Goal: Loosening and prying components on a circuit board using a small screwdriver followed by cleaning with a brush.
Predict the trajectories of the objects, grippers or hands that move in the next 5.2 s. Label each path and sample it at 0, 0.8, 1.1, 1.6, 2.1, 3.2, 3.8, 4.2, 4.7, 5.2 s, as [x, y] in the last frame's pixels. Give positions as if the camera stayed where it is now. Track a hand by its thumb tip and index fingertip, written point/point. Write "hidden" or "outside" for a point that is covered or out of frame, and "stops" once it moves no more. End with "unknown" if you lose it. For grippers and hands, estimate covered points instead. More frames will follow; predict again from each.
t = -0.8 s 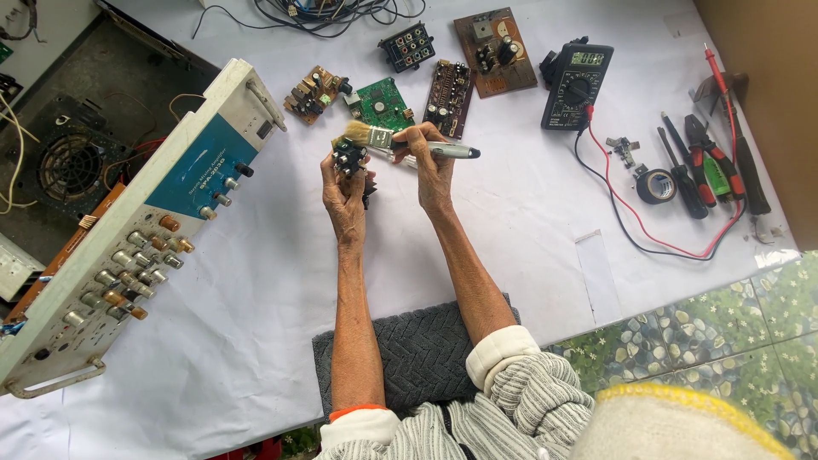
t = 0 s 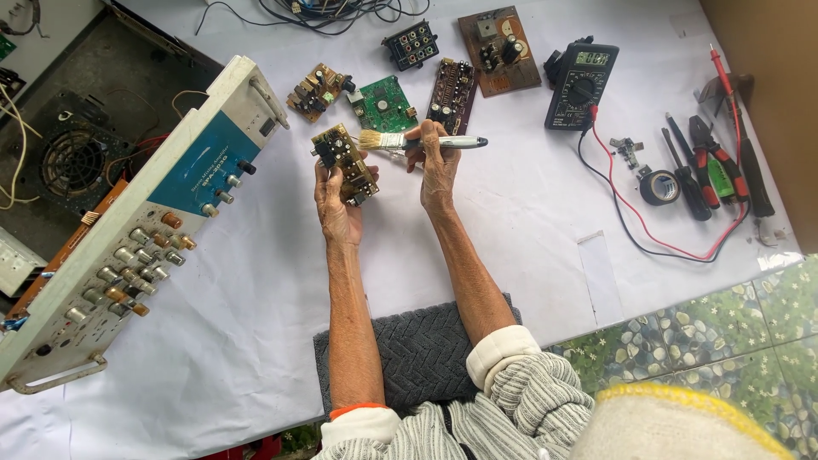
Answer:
long tan circuit board: [345, 164] [337, 162] [337, 162] [336, 161] [334, 162] [320, 163] [335, 161] [334, 162] [341, 165] [381, 176]
small paintbrush: [419, 141] [387, 152] [390, 146] [406, 139] [411, 138] [417, 137] [408, 143] [420, 136] [402, 142] [404, 133]
left hand: [336, 166]/[334, 149] [324, 164]/[326, 145] [325, 167]/[327, 148] [324, 166]/[327, 145] [322, 168]/[323, 149] [306, 168]/[304, 151] [324, 168]/[322, 151] [321, 164]/[321, 146] [336, 165]/[324, 153] [374, 177]/[366, 149]
right hand: [429, 120]/[408, 133] [388, 138]/[380, 145] [375, 147]/[373, 142] [390, 137]/[391, 133] [407, 126]/[395, 133] [417, 122]/[403, 133] [406, 125]/[395, 140] [421, 122]/[409, 129] [390, 133]/[387, 129] [394, 130]/[387, 120]

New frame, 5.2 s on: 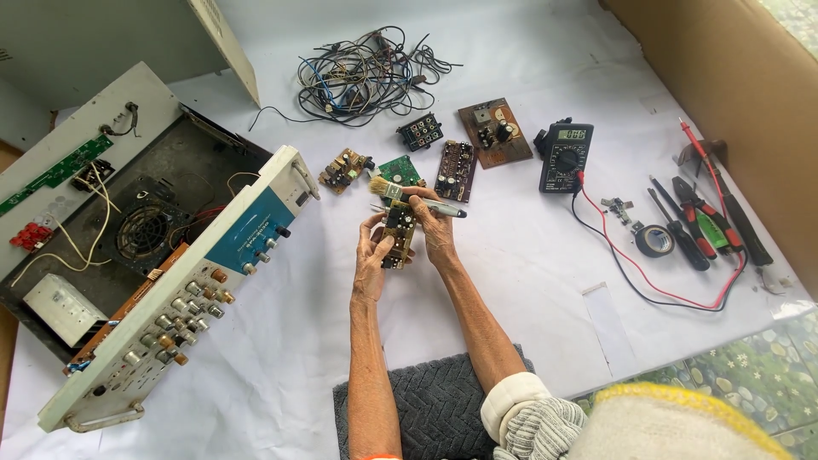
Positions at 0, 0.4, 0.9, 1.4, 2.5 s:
long tan circuit board: [397, 235] [392, 229] [381, 216] [364, 230] [367, 228]
small paintbrush: [417, 199] [420, 199] [422, 201] [413, 203] [408, 214]
left hand: [392, 236]/[384, 214] [356, 230]/[381, 212] [371, 235]/[362, 219] [334, 232]/[344, 217] [365, 225]/[355, 220]
right hand: [408, 197]/[402, 189] [409, 195]/[409, 187] [414, 200]/[415, 194] [406, 202]/[405, 198] [409, 200]/[397, 210]

